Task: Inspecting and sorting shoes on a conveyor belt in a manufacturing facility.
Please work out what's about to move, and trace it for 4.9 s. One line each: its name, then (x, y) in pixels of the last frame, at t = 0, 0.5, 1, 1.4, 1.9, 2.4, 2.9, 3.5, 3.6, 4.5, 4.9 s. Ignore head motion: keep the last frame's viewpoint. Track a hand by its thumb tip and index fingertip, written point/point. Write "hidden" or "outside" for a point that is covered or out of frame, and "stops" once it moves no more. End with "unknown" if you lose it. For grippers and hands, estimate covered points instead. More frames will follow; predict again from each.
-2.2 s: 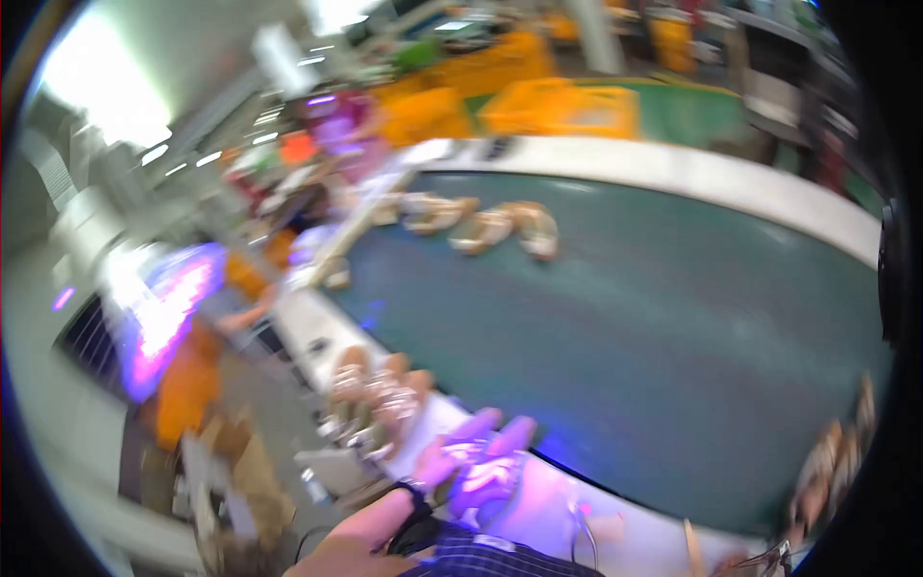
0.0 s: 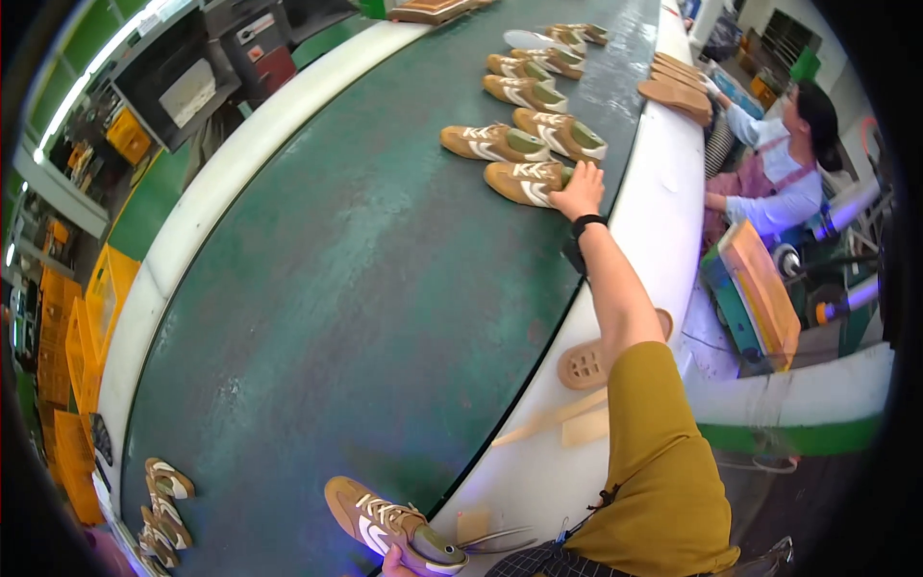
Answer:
tan sneaker with white stripes: (392, 528) (408, 510) (408, 535) outside outside (403, 525) (401, 531) (395, 531) (394, 529) (401, 519) (402, 514)
tan sneaker with white stripes: (531, 183) (486, 253) (432, 335) (390, 398) (394, 391) (420, 391) (405, 419) stops
tan sneaker with white stripes: (493, 143) (493, 143) (493, 143) (493, 143) (493, 143) (493, 143) (493, 143) (471, 156) (470, 156) (431, 325) (425, 371)
left hand: (365, 515)/(374, 507) (413, 517)/(422, 497) (414, 545)/(420, 518) outside outside/(410, 561) (413, 541)/(425, 518) (401, 548)/(412, 533) (404, 540)/(418, 524) (405, 539)/(419, 523) (396, 539)/(404, 516) (397, 532)/(405, 511)

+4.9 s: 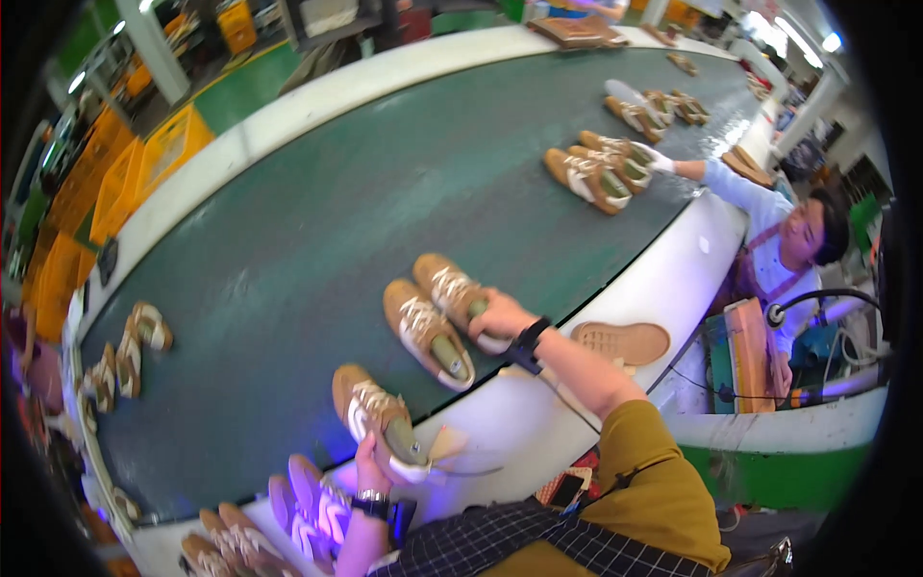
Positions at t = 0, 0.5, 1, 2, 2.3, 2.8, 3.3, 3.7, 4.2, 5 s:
tan sneaker with white stripes: (379, 421) (311, 487) (279, 547) (249, 564) (256, 550) (256, 554) (237, 546) (237, 538) (239, 534) (265, 537)
tan sneaker with white stripes: (460, 300) (414, 410) (284, 573) outside outside outside (279, 568) (292, 566) (297, 571) (298, 572)
left hand: (368, 435)/(382, 421) (307, 513)/(332, 456) (266, 559)/(314, 514) (255, 565)/(298, 553) (246, 548)/(285, 530) (248, 549)/(262, 529) (236, 546)/(238, 520) (236, 536)/(239, 514) (241, 531)/(245, 511) (255, 531)/(264, 510)
right hand: (474, 324)/(480, 300) (488, 420)/(444, 380) (380, 556)/(332, 502) outside/(314, 547) outside/(334, 536) (315, 549)/(288, 514) (318, 515)/(309, 486) (328, 515)/(323, 484) (335, 518)/(331, 499) (336, 516)/(318, 495)

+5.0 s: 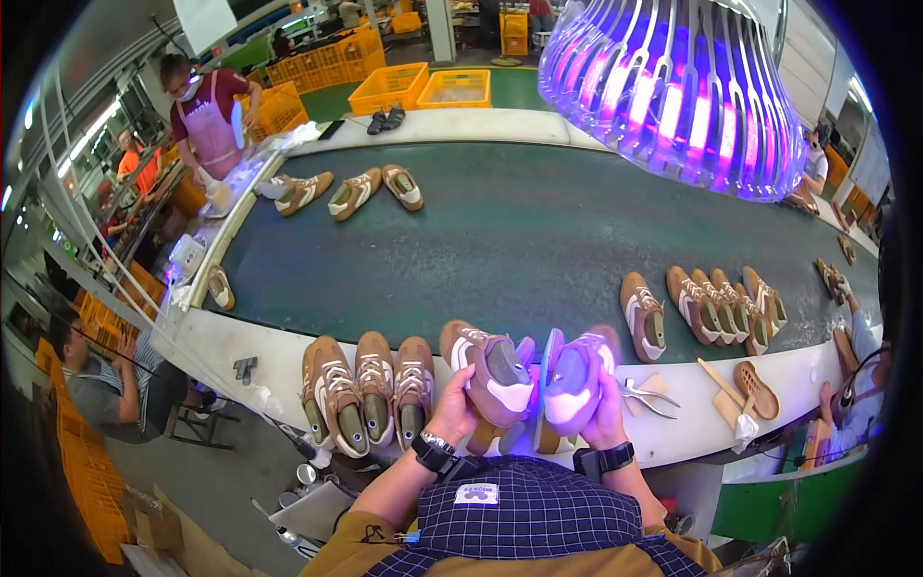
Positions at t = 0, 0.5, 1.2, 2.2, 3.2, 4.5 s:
tan sneaker with white stripes: (486, 371) (528, 282) (577, 273) stops
tan sneaker with white stripes: (642, 314) (642, 314) (642, 314) (642, 314) (620, 318) hidden
tan sneaker with white stripes: (580, 379) (612, 387) (650, 392) (570, 189) (559, 177) (559, 177)
left hand: (469, 364)/(485, 356) (510, 277)/(525, 286) (563, 338)/(565, 333) (537, 393)/(539, 389) (581, 332)/(589, 327) unknown
right hand: (602, 367)/(581, 354) (637, 386)/(612, 375) (661, 393)/(642, 384) (602, 188)/(574, 189) (642, 358)/(625, 329) (765, 375)/(736, 331)

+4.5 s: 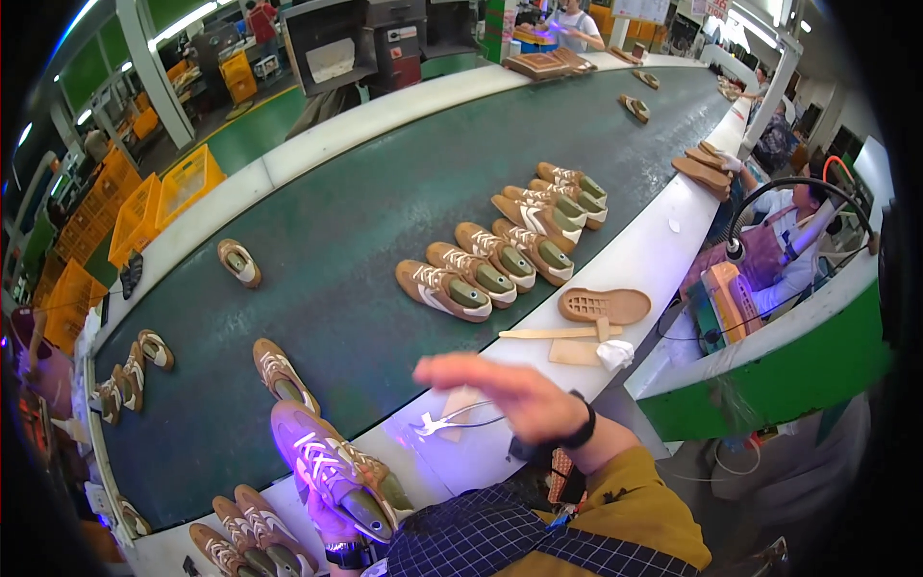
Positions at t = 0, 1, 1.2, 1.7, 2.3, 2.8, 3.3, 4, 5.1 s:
tan sneaker with white stripes: hidden hidden hidden hidden (320, 492) (345, 467) (343, 462) (323, 462) (291, 509)
tan sneaker with white stripes: (443, 290) (443, 290) (431, 287) (428, 295) (414, 354) (416, 447) (416, 447) (416, 447) hidden
tan sneaker with white stripes: (472, 274) (472, 274) (472, 274) (472, 274) (472, 274) (472, 274) (445, 295) (431, 343) (304, 515)
right hand: (514, 431)/(445, 377) (429, 338)/(408, 297) (443, 303)/(453, 278) (447, 318)/(460, 294) (426, 364)/(424, 358) (451, 356)/(461, 335) (453, 331)/(463, 290) (442, 365)/(415, 345) (383, 461)/(342, 491)

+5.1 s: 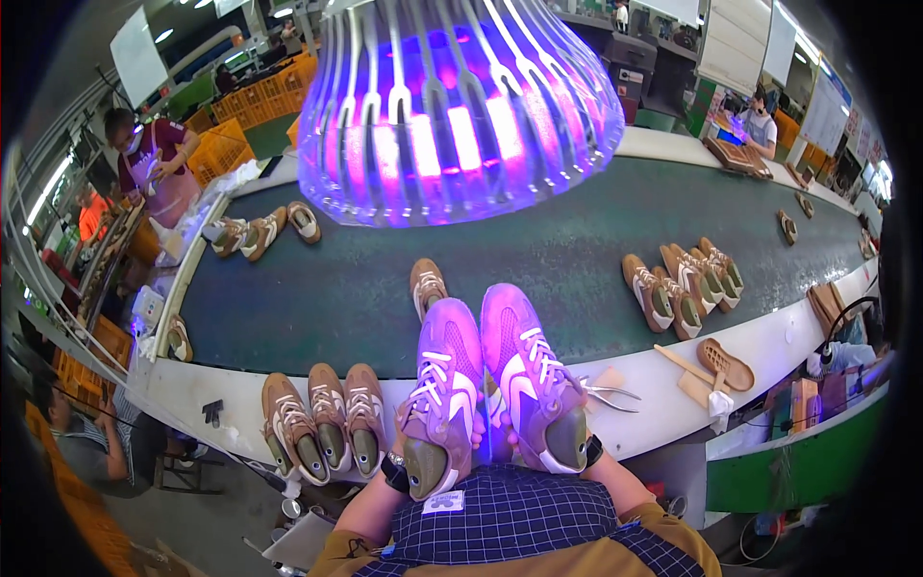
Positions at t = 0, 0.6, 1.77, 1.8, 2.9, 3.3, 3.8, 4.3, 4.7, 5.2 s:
tan sneaker with white stripes: (441, 397) (439, 400) (410, 372) (411, 372) (407, 372) (408, 373) (404, 373) (399, 374) (422, 383) (194, 274)
tan sneaker with white stripes: (531, 378) (533, 383) (549, 358) (550, 359) (552, 358) (547, 361) (550, 359) (556, 357) (553, 364) (537, 374)
left hand: (428, 394)/(472, 398) (426, 395)/(477, 403) (401, 376)/(412, 361) (402, 376)/(412, 361) (404, 375)/(414, 360) (407, 375)/(415, 362) (404, 373)/(412, 359) (404, 376)/(408, 360) (382, 384)/(393, 372) (211, 302)/(226, 307)
right hand: (575, 379)/(515, 395) (575, 384)/(515, 403) (557, 357)/(544, 346) (556, 358)/(544, 346) (555, 359)/(546, 348) (553, 358)/(545, 349) (552, 361)/(547, 348) (556, 365)/(554, 347) (555, 372)/(535, 357) (526, 376)/(502, 362)

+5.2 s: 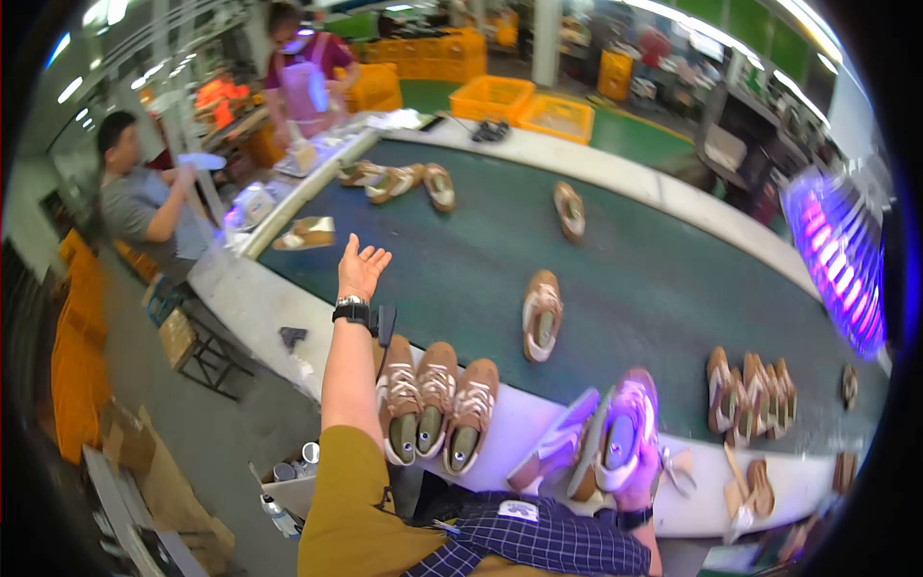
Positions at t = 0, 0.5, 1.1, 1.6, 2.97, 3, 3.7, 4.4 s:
tan sneaker with white stripes: (541, 314) (541, 314) (541, 314) (541, 314) (541, 314) (541, 314) (503, 290) (300, 235)
tan sneaker with white stripes: (626, 430) (634, 446) (638, 254) (615, 240) stops
tan sneaker with white stripes: (720, 389) (720, 389) (720, 389) (720, 389) (718, 390) (720, 391) (691, 441) (648, 403)
left hand: (351, 235)/(358, 244) (565, 391)/(564, 389) (549, 441)/(539, 429) (525, 435)/(519, 428) (548, 389)/(539, 387) (545, 384)/(534, 380) (497, 294)/(500, 294) (473, 255)/(472, 258)
right hand: (645, 433)/(626, 412) (661, 458)/(647, 443) (697, 280)/(676, 270) (685, 415)/(690, 410) (707, 406)/(704, 401) (709, 409)/(705, 404) (705, 465)/(690, 461) (669, 443)/(654, 427)

